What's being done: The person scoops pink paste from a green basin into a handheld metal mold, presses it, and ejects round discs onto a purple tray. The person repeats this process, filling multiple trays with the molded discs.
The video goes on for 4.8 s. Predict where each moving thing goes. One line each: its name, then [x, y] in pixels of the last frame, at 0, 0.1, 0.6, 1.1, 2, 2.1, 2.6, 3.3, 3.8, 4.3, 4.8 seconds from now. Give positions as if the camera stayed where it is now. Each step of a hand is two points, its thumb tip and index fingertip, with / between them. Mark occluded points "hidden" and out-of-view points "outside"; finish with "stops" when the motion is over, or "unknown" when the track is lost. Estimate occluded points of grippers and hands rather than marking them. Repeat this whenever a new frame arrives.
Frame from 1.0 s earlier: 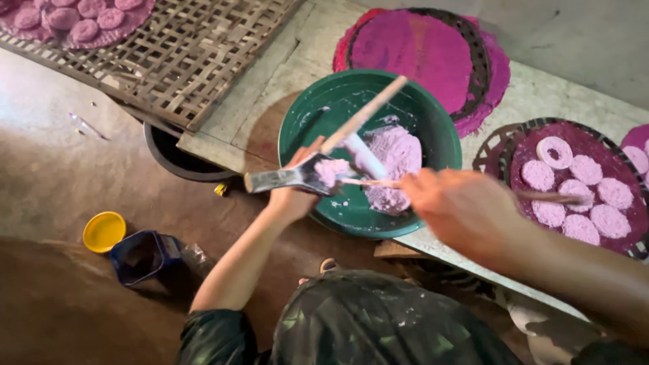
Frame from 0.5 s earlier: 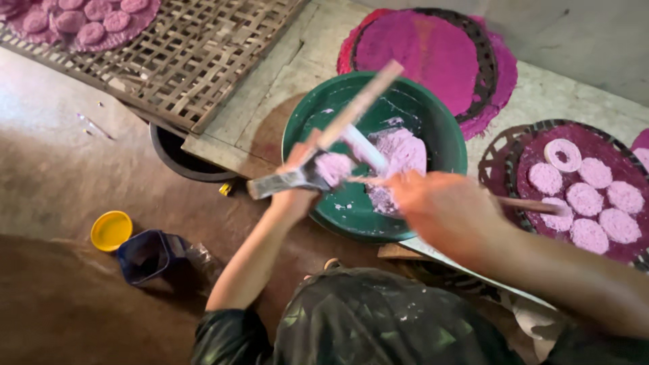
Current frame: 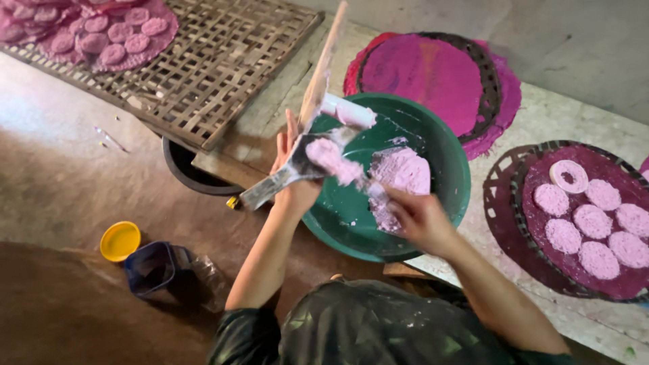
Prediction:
handheld metal press mold: [312, 152] [319, 152] [288, 124] [464, 224] [639, 251] outside [615, 188] [585, 149] [454, 122] [460, 126] [460, 126]
wooden-handled spatula: [379, 193] [386, 168] [370, 186] [399, 192] [450, 201] stops
thin white ring: [569, 176] [569, 176] [569, 176] [569, 176] [569, 176] [569, 176] [569, 176] [569, 176] [569, 176] [575, 196] [490, 250]
left hand: [329, 162]/[320, 135] [337, 163]/[327, 133] [312, 145]/[307, 128] [448, 263]/[463, 237] outside outside [597, 112]/[615, 114] [530, 90]/[561, 87] [489, 225]/[487, 213] [489, 245]/[487, 236] [470, 277]/[470, 268]
right hand: [387, 207]/[375, 182] [394, 189]/[386, 164] [389, 198]/[381, 176] [625, 207]/[608, 138] outside outside outside outside/[609, 186] [502, 151]/[518, 117] [581, 219]/[573, 170] [498, 275]/[485, 226]

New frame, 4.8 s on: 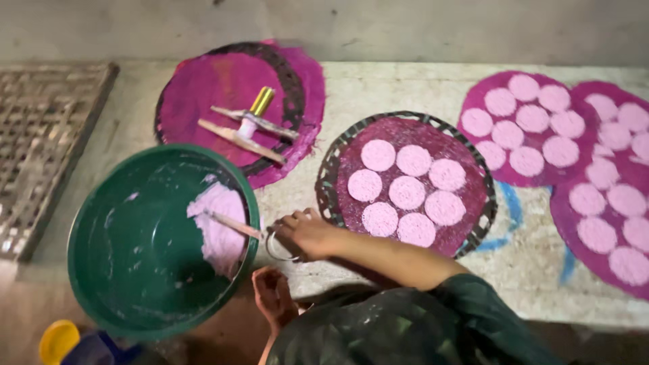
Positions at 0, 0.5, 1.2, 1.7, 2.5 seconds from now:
thin white ring: [284, 243] [300, 234] stops
round purple mesh liner with pink discs: [407, 191] [407, 191] [400, 181] [398, 183] [557, 229]
left hand: [281, 274]/[276, 267] [341, 193]/[342, 177] [336, 169]/[333, 167] [341, 151]/[337, 149] [507, 159]/[503, 153]
right hand: [301, 261]/[271, 223] [483, 170]/[485, 167] [472, 170]/[480, 168] [469, 164]/[474, 164] outside

